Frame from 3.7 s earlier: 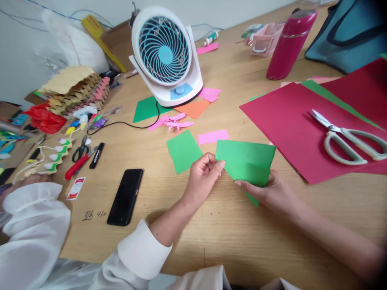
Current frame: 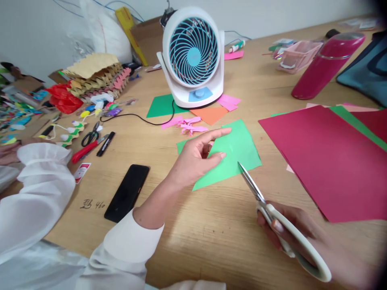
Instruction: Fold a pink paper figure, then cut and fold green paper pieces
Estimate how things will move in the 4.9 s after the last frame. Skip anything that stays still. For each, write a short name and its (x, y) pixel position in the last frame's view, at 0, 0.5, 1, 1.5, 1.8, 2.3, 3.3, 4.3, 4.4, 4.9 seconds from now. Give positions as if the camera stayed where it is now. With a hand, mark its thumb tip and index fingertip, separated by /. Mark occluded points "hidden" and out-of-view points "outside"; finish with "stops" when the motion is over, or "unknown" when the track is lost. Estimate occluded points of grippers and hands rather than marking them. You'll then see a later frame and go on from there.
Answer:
green paper folded into a triangle: (226, 159) (228, 161) (228, 161) (227, 162) (227, 164) (228, 167) stops
right hand: (263, 223)/(269, 235) (268, 221)/(277, 240) (264, 220)/(276, 240) (265, 223)/(276, 240) (269, 217)/(275, 247) (270, 222)/(271, 243) (270, 220)/(268, 239) (268, 224)/(279, 248) (270, 223)/(272, 243) (264, 224)/(276, 241)

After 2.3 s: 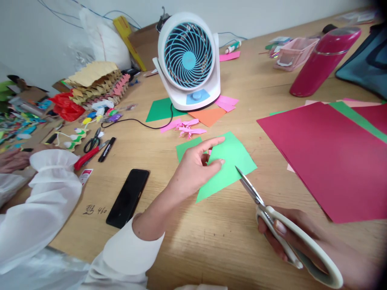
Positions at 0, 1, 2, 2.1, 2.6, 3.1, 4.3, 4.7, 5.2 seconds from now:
green paper folded into a triangle: (226, 169) (226, 169) (227, 169) (227, 169) (226, 170) (228, 169) (235, 181) stops
white-handled scissors: (282, 228) (281, 227) (282, 226) (282, 226) (281, 225) (279, 223) stops
left hand: (224, 162)/(227, 139) (225, 163)/(227, 140) (226, 163)/(225, 140) (226, 163)/(226, 140) (226, 163)/(226, 141) (228, 164)/(227, 139) (239, 173)/(238, 147) stops
right hand: (270, 225)/(272, 246) (270, 222)/(270, 242) (268, 227)/(281, 251) (270, 226)/(274, 246) (264, 227)/(278, 244) (269, 228)/(265, 239) (264, 224)/(270, 241) (264, 222)/(271, 239) (263, 224)/(265, 238)

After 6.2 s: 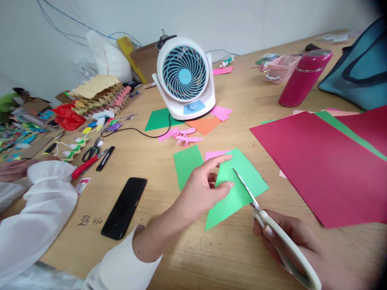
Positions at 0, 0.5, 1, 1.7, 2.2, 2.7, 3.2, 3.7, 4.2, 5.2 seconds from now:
green paper folded into a triangle: (230, 195) (229, 193) (230, 202) (233, 205) (231, 208) (233, 212) (234, 216) (234, 219) (233, 220) (237, 209)
white-handled scissors: (271, 226) (270, 227) (269, 228) (270, 227) (269, 227) (270, 228) (270, 228) (270, 229) (269, 228) (277, 199)
left hand: (235, 185)/(234, 158) (225, 164)/(217, 176) (228, 170)/(216, 181) (231, 171)/(218, 182) (230, 173)/(217, 186) (231, 174)/(220, 188) (233, 177)/(221, 191) (233, 179)/(221, 192) (233, 179)/(221, 192) (238, 176)/(228, 186)
right hand: (255, 227)/(267, 246) (254, 232)/(265, 249) (254, 233)/(262, 251) (254, 229)/(269, 252) (254, 234)/(268, 254) (252, 234)/(270, 254) (252, 233)/(270, 254) (251, 236)/(266, 252) (252, 235)/(261, 249) (259, 216)/(258, 202)

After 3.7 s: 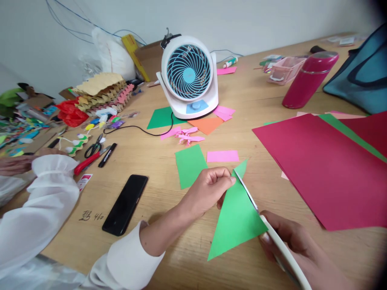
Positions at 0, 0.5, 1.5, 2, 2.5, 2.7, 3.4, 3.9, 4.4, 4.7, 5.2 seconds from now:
green paper folded into a triangle: (236, 218) (235, 219) (239, 208) (236, 200) (215, 175) (202, 174) (206, 173) (218, 179) (237, 176) (238, 177) (233, 161)
white-handled scissors: (271, 230) (271, 229) (279, 200) (299, 187) (317, 174) (333, 182) stops
green rectangular paper sheet: (190, 164) (190, 164) (190, 164) (190, 164) (190, 164) (190, 164) (190, 164) (190, 164) (190, 164) (191, 170) (205, 244)
small green paper strip: hidden hidden hidden hidden (235, 180) (230, 175) (230, 144) (235, 145) stops
left hand: (236, 179)/(223, 191) (235, 178)/(223, 191) (241, 176)/(231, 186) (233, 174)/(225, 179) (206, 154)/(203, 156) (199, 154)/(199, 156) (201, 154)/(201, 156) (209, 158)/(206, 160) (195, 150)/(196, 151) (206, 182)/(199, 164) outside/(218, 239)
right hand: (253, 236)/(266, 252) (253, 235)/(262, 250) (261, 216)/(259, 202) unknown

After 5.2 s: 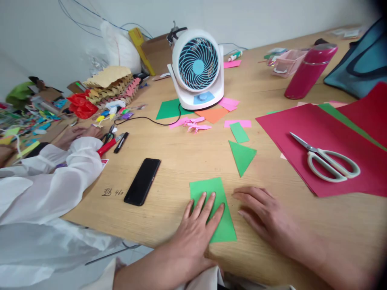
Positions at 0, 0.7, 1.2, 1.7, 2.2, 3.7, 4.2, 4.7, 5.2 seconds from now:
green rectangular paper sheet: (213, 209) (218, 196) (246, 181) (240, 187) (242, 189) (250, 158) (243, 180) (243, 186) (238, 189)
left hand: (221, 268)/(224, 207) (210, 210)/(222, 202) (237, 148)/(254, 149) (246, 169)/(254, 167) (240, 170)/(240, 170) (233, 145)/(231, 140) (241, 158)/(246, 147) (244, 170)/(246, 168) (238, 175)/(248, 183)
right hand: (242, 209)/(232, 198) (248, 196)/(237, 179) (261, 190)/(261, 186) (259, 191)/(259, 188) (260, 184)/(257, 179) (264, 164)/(258, 157) (258, 177)/(251, 163) (270, 179)/(256, 171) (260, 190)/(253, 187)

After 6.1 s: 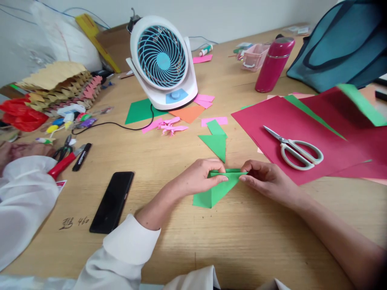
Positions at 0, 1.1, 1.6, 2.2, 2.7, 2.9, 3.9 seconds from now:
green paper folded into a triangle: (215, 145) (215, 145) (215, 145) (176, 168) (151, 183) (168, 175) (194, 138)
green rectangular paper sheet: (217, 188) (221, 185) (219, 186) (216, 179) (216, 181) (220, 180) (225, 171)
left hand: (228, 179)/(222, 181) (226, 173)/(224, 176) (225, 172)/(223, 174) (168, 139)/(158, 128) (184, 172)/(167, 155) (193, 173)/(187, 154) (215, 138)/(205, 125)
right hand: (240, 178)/(243, 180) (239, 171)/(238, 169) (242, 167)/(244, 168) (245, 165)/(246, 168) (244, 165)/(243, 167) (247, 165)/(247, 167) (257, 160)/(256, 162)

